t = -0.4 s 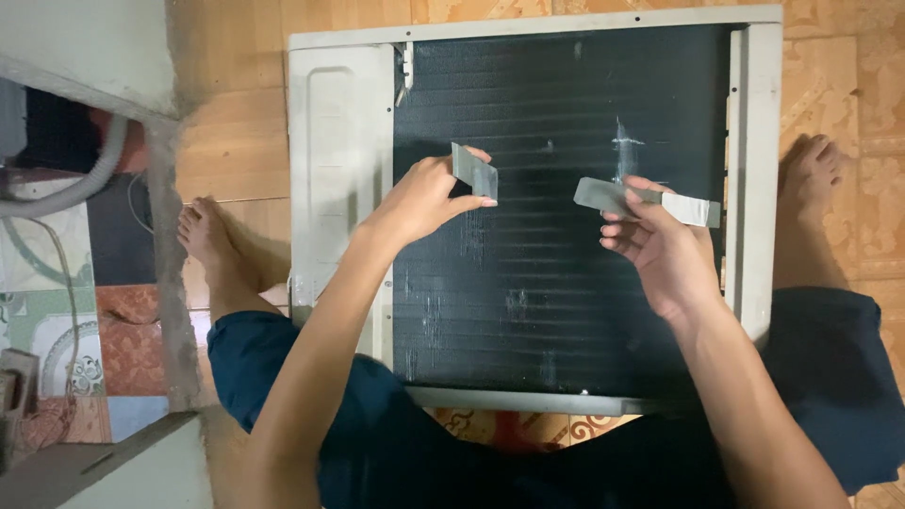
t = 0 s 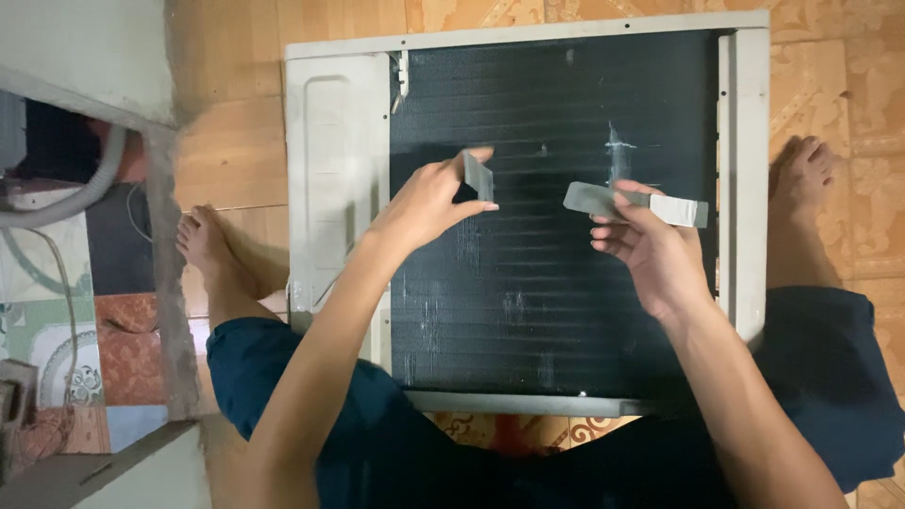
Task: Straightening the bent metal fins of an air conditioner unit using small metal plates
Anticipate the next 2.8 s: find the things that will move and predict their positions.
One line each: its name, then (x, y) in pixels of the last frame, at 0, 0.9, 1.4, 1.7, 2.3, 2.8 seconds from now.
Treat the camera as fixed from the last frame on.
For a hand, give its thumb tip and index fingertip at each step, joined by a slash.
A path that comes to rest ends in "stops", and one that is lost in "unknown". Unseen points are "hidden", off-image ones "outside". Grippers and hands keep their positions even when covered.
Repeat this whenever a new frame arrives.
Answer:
long metal plate with white label: (636, 205) (551, 178) (541, 187) (536, 191) (540, 182) (538, 179)
left hand: (486, 208)/(486, 153) (489, 206)/(497, 138) (489, 204)/(496, 130) (492, 206)/(500, 126) (490, 206)/(494, 128) (488, 208)/(491, 130)
right hand: (618, 198)/(614, 184) (518, 197)/(526, 159) (515, 197)/(528, 166) (515, 192)/(520, 169) (525, 198)/(517, 171) (525, 191)/(515, 169)

